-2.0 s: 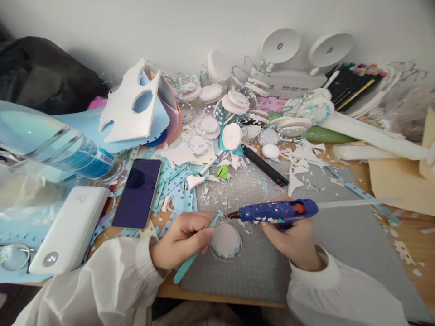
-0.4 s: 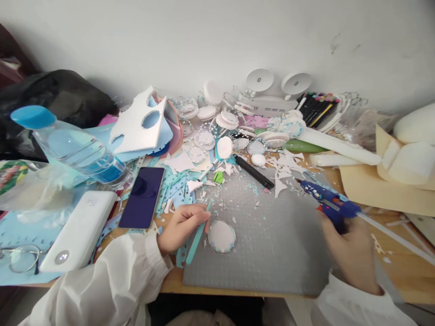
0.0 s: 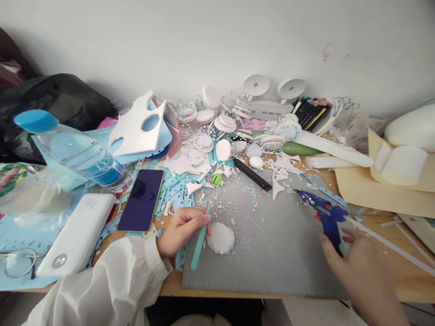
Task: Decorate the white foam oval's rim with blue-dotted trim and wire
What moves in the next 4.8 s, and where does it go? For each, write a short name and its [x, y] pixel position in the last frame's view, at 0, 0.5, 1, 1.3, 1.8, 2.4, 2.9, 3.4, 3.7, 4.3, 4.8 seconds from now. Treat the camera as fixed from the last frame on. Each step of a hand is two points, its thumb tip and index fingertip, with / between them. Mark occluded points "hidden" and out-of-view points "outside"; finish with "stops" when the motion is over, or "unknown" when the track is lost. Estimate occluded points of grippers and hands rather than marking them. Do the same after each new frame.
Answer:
teal tweezers: [201, 237] [205, 238] [263, 205] [272, 195] [273, 196] [269, 207] [266, 210] [265, 212] [265, 208] [254, 204] [262, 190]
left hand: [211, 214]/[211, 238] [211, 214]/[208, 237] [224, 243]/[226, 215] [226, 261]/[228, 221] [223, 245]/[226, 220] [224, 249]/[229, 220] [226, 248]/[228, 219] [226, 247]/[229, 219] [227, 248]/[228, 220] [226, 249]/[229, 222] [223, 247]/[225, 218]
right hand: [323, 232]/[340, 241] [216, 239]/[203, 235] [246, 201]/[245, 197] [264, 194]/[268, 194] [265, 195]/[269, 195] [260, 207]/[264, 206] [256, 211]/[258, 210] [254, 214]/[256, 211] [255, 211]/[257, 207] [248, 203]/[250, 205] [257, 188]/[259, 191]

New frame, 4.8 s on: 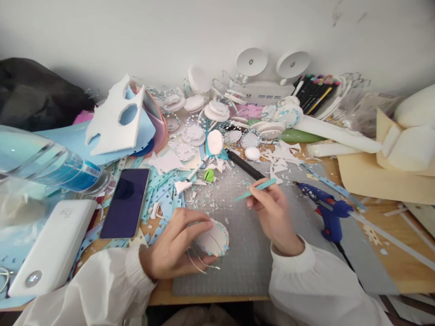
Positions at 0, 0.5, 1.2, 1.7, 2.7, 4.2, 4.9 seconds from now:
teal tweezers: [256, 189] [272, 177] [259, 175] [254, 174] [275, 187] [238, 222] [238, 218]
white foam oval with blue-dotted trim and wire: [213, 238] [212, 239] [213, 250] [212, 251] [216, 242] stops
left hand: [213, 255]/[214, 225] [211, 254]/[217, 223] [206, 264]/[223, 236] [209, 270]/[222, 238] [206, 250]/[224, 229] [202, 219]/[205, 215] [201, 217]/[209, 216]
right hand: [250, 187]/[253, 189] [262, 177]/[265, 177] [255, 176]/[252, 177] [251, 173]/[249, 173] [268, 185]/[266, 186] [233, 225]/[225, 219] [233, 221]/[229, 218]

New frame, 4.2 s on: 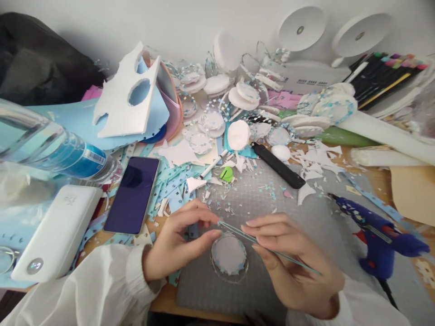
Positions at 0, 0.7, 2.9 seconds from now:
blue hot glue gun: [377, 232] [377, 232] outside
teal tweezers: [268, 247] [270, 242] [195, 255]
left hand: [218, 230]/[221, 225] [217, 227]/[226, 226] [214, 237]/[196, 261]
right hand: [257, 245]/[255, 244] [259, 240]/[259, 242] [367, 227]/[405, 265]

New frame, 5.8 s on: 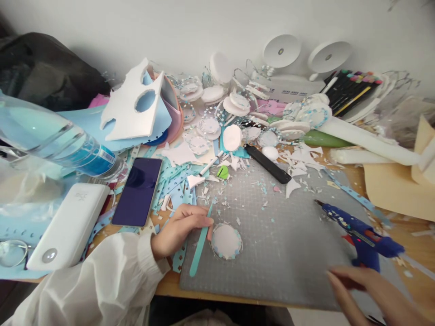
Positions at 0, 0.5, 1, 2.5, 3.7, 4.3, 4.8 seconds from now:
teal tweezers: [202, 240] [206, 240] [286, 201] [286, 215] [264, 189] [263, 186] [254, 195]
white foam oval with blue-dotted trim and wire: [226, 241] [227, 241] [227, 241] [234, 231] [228, 239] [226, 247] [226, 247]
left hand: [213, 219]/[210, 241] [211, 206]/[188, 222] [229, 268]/[231, 223] [227, 248]/[230, 224] [225, 254]/[230, 221] [233, 287]/[234, 229] [189, 226]/[204, 220]

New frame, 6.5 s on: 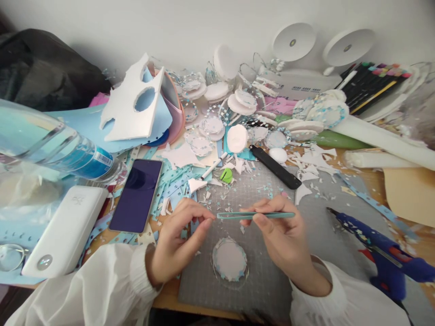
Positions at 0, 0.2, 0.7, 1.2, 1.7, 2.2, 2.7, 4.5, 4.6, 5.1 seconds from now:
blue hot glue gun: [384, 253] [384, 253] [384, 253] [384, 253] [384, 253] [384, 253] [384, 253] outside [371, 219] [279, 216]
teal tweezers: [256, 216] [257, 216] [251, 223] [255, 218] [260, 221] [259, 222] [274, 220] [199, 253] [200, 250] [204, 255]
left hand: [207, 221]/[213, 221] [207, 220]/[213, 220] [208, 220]/[211, 218] [207, 223]/[212, 224] [209, 224]/[216, 224] [213, 225]/[218, 228] [213, 225]/[222, 226] [215, 225]/[204, 245] [217, 224]/[205, 244] [221, 232]/[208, 253]
right hand: [255, 216]/[260, 215] [256, 216]/[260, 216] [248, 224]/[254, 225] [256, 216]/[259, 214] [256, 221]/[261, 221] [256, 221]/[260, 224] [264, 222]/[272, 225] [376, 239]/[431, 286] [324, 222]/[347, 248] [269, 224]/[279, 239]

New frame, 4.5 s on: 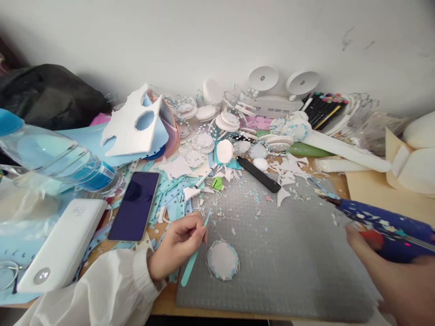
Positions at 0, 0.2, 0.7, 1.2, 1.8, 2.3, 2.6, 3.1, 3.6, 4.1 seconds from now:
blue hot glue gun: [394, 229] [328, 210] [262, 215] [263, 216] [311, 216] [334, 232] stops
teal tweezers: [195, 251] [196, 248] [200, 252] [200, 254] [204, 252] [208, 254] [207, 258] [240, 240] [277, 207] [273, 216]
white foam oval with blue-dotted trim and wire: [222, 260] [222, 260] [222, 260] [222, 260] [222, 260] [222, 260] [222, 260] [222, 260] [224, 244] [227, 241]
left hand: [208, 224]/[200, 245] [210, 223]/[201, 244] [213, 230]/[204, 252] [214, 234]/[204, 253] [214, 231]/[208, 252] [215, 229]/[215, 246] [208, 225]/[213, 243] [213, 234]/[214, 241] [218, 258]/[228, 227] [219, 255]/[226, 224]
right hand: [342, 230]/[381, 264] [298, 218]/[316, 237] [256, 224]/[265, 236] [257, 226]/[267, 237] [289, 219]/[300, 229] [328, 254]/[350, 266] [302, 282]/[292, 265] [231, 232]/[220, 227] [267, 205]/[268, 206] [264, 216]/[264, 216]

